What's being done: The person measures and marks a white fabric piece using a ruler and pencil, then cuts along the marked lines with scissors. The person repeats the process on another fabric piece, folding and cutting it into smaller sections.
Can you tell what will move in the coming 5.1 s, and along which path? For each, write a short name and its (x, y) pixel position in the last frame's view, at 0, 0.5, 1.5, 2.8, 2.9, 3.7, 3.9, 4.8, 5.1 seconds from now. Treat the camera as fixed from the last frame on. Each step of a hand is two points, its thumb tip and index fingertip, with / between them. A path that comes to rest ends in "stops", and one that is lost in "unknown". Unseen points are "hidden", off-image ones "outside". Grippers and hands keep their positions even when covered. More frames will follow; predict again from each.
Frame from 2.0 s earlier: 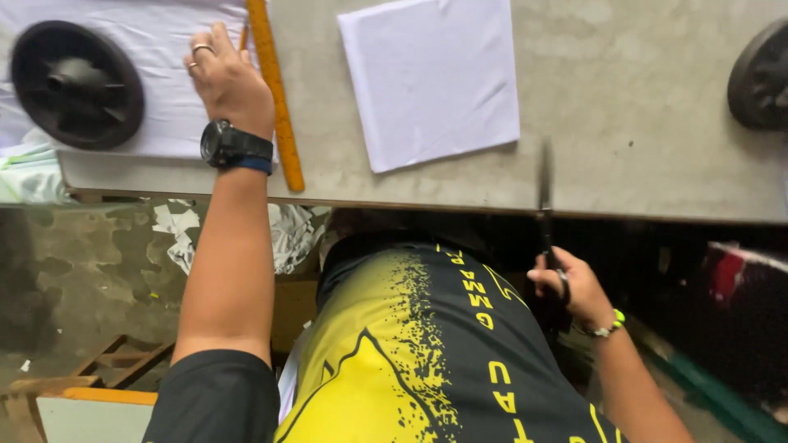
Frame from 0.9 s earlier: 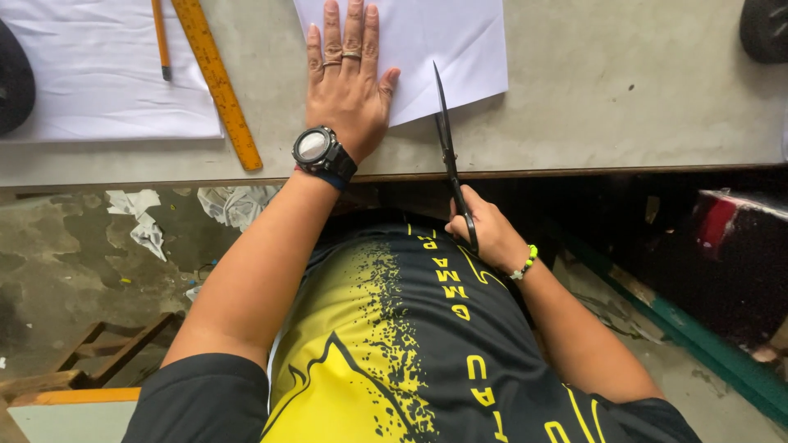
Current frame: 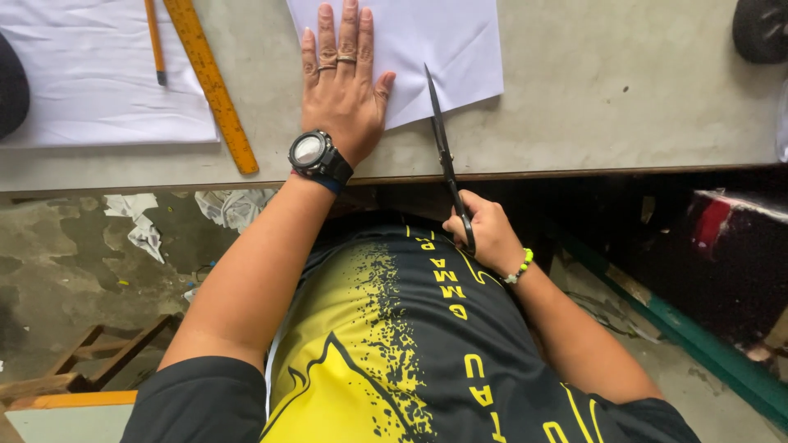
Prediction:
black tailor scissors: (446, 160) (438, 132) (431, 95) (425, 40) (426, 38) (420, 17) (419, 16) (426, 25) (555, 26)
right hand: (448, 225)/(459, 227) (444, 202)/(449, 203) (439, 167)/(443, 170) (419, 129)/(428, 141) (419, 128)/(428, 140) (422, 108)/(428, 118) (422, 108)/(429, 118) (423, 99)/(430, 112) (520, 101)/(524, 110)

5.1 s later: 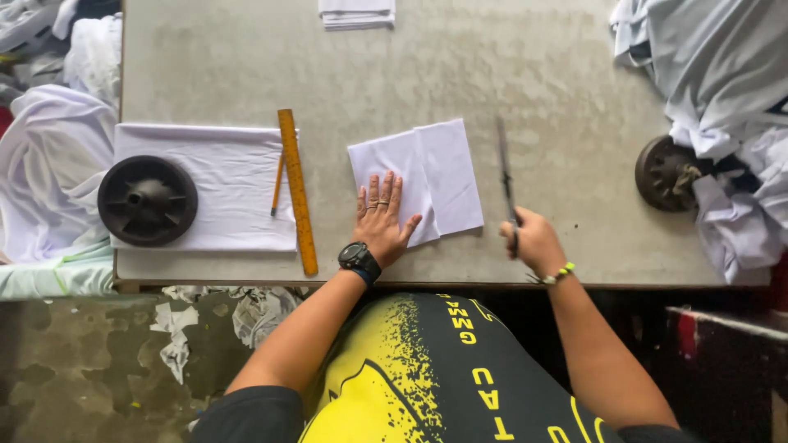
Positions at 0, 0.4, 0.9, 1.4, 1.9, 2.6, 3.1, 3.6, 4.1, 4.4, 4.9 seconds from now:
black tailor scissors: (507, 187) (542, 192) (540, 164) (540, 164) (540, 164) (545, 184) (513, 275) (431, 328) (418, 316) (419, 315) (426, 300)
folded white fabric piece: (392, 185) (392, 185) (392, 188) (376, 183) (387, 112) (386, 121) (396, 193) (385, 193) (379, 196) stops
narrow folded white fabric strip: (449, 176) (449, 176) (443, 173) (448, 171) (509, 81) (510, 92) hidden hidden hidden hidden hidden
left hand: (419, 217)/(398, 179) (367, 198)/(346, 200) (367, 202)/(355, 204) (344, 188)/(340, 182) (370, 74)/(380, 75) (416, 159)/(421, 167) (395, 251)/(399, 234) (412, 202)/(410, 170) (416, 207)/(403, 174) stops
right hand: (499, 229)/(503, 235) (525, 234)/(546, 228) (459, 200)/(474, 194) (452, 129)/(456, 128) (535, 55)/(566, 35) (536, 241)/(556, 225) (500, 331)/(503, 322) (419, 377)/(419, 376) (408, 371)/(409, 369) (410, 367)/(409, 367) (418, 350)/(413, 350)

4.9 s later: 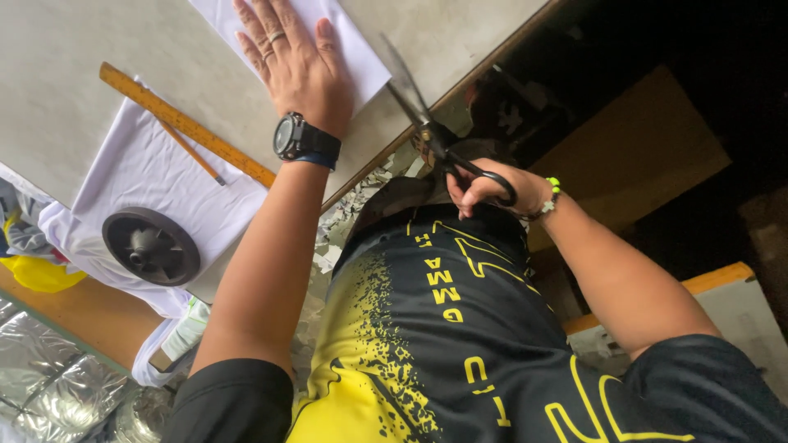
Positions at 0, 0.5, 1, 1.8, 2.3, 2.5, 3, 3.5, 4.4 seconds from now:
black tailor scissors: (433, 138) (421, 131) (409, 118) (409, 118) (385, 98) (385, 91) (359, 68) (349, 56) (335, 37)
right hand: (466, 202)/(464, 203) (460, 199)/(450, 196) (448, 189)/(440, 188) (447, 182)/(453, 187) (421, 164)/(429, 168) (423, 160)/(435, 170) (402, 141)/(411, 149) (402, 139)/(413, 147) (385, 117)/(397, 121)

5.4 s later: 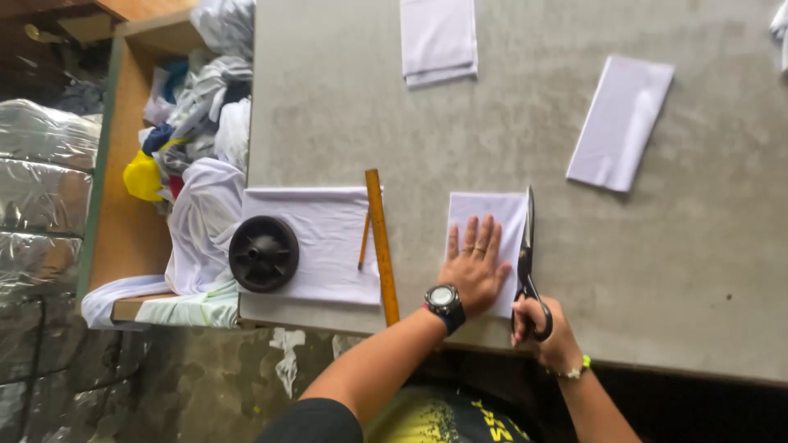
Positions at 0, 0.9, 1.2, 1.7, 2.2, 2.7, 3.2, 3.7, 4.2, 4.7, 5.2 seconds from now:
black tailor scissors: (526, 261) (552, 381) (547, 382) (546, 386) (522, 395) (519, 388) (524, 358) (519, 357) (522, 332) (524, 315) (522, 300)
left hand: (509, 265)/(498, 225) (521, 279)/(504, 226) (528, 281)/(513, 256) (523, 266)/(511, 264) (504, 259)/(495, 262) (503, 265)/(506, 243) stops
right hand: (514, 303)/(521, 326) (531, 422)/(541, 440) (518, 422)/(516, 427) (517, 415)/(520, 436) outside outside (521, 421)/(518, 422) (510, 413)/(522, 429) (516, 389)/(519, 400) (518, 371)/(521, 380) (512, 354)/(518, 366)

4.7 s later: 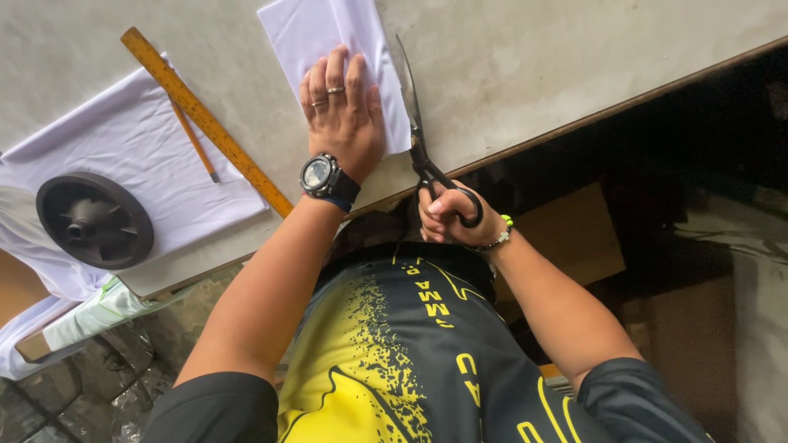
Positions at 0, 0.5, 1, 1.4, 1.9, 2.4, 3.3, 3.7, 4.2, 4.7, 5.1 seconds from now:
black tailor scissors: (417, 143) (405, 125) (405, 115) (405, 107) (389, 77) (456, 54) (462, 219) (458, 224) (458, 225) (457, 220) (454, 220)
left hand: (371, 90)/(360, 57) (371, 89)/(359, 56) (372, 88)/(359, 55) (371, 87)/(358, 55) (369, 86)/(357, 55) (368, 87)/(371, 70) (390, 89)/(380, 93) (370, 98)/(373, 78) (394, 114)/(387, 90) (401, 124)/(389, 91) (401, 125)/(389, 91)
right hand: (433, 210)/(442, 216) (417, 197)/(429, 205) (422, 193)/(433, 200) (416, 179)/(435, 191) (400, 150)/(418, 164) (446, 139)/(469, 155) (468, 277)/(487, 284) (474, 284)/(483, 285) stops

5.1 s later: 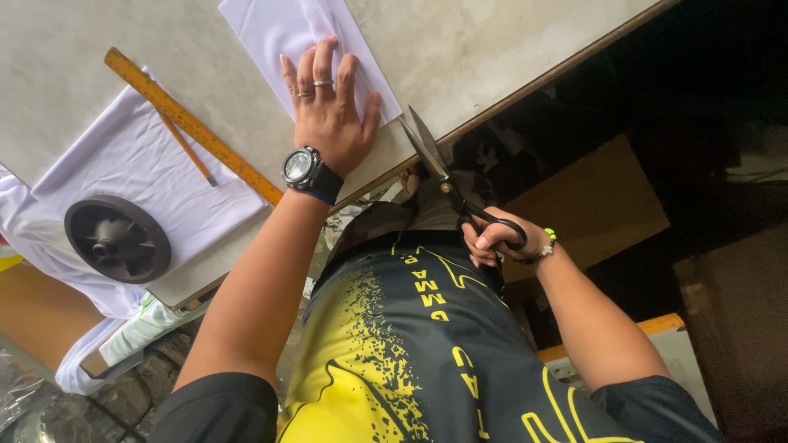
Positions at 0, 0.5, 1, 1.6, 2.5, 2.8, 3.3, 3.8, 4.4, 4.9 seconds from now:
black tailor scissors: (448, 188) (435, 176) (430, 167) (427, 164) (406, 128) (397, 111) (378, 86) (385, 83) (368, 47) (354, 25)
folded white fabric piece: (313, 57) (310, 57) (311, 61) (309, 60) (302, 58) (298, 54) (294, 36) (296, 30) (295, 28) (289, 17)
left hand: (376, 96)/(357, 62) (375, 96)/(356, 62) (376, 96)/(356, 62) (382, 100)/(354, 62) (382, 103)/(351, 61) (383, 103)/(351, 59) (379, 105)/(350, 54) (378, 103)/(351, 50) stops
right hand: (479, 248)/(490, 247) (466, 237)/(476, 236) (458, 229)/(462, 231) (453, 224)/(468, 228) (432, 194)/(448, 203) (420, 180)/(439, 189) (405, 158)/(423, 172) (409, 156)/(428, 174) (390, 123)/(410, 143) (378, 99)/(396, 119)

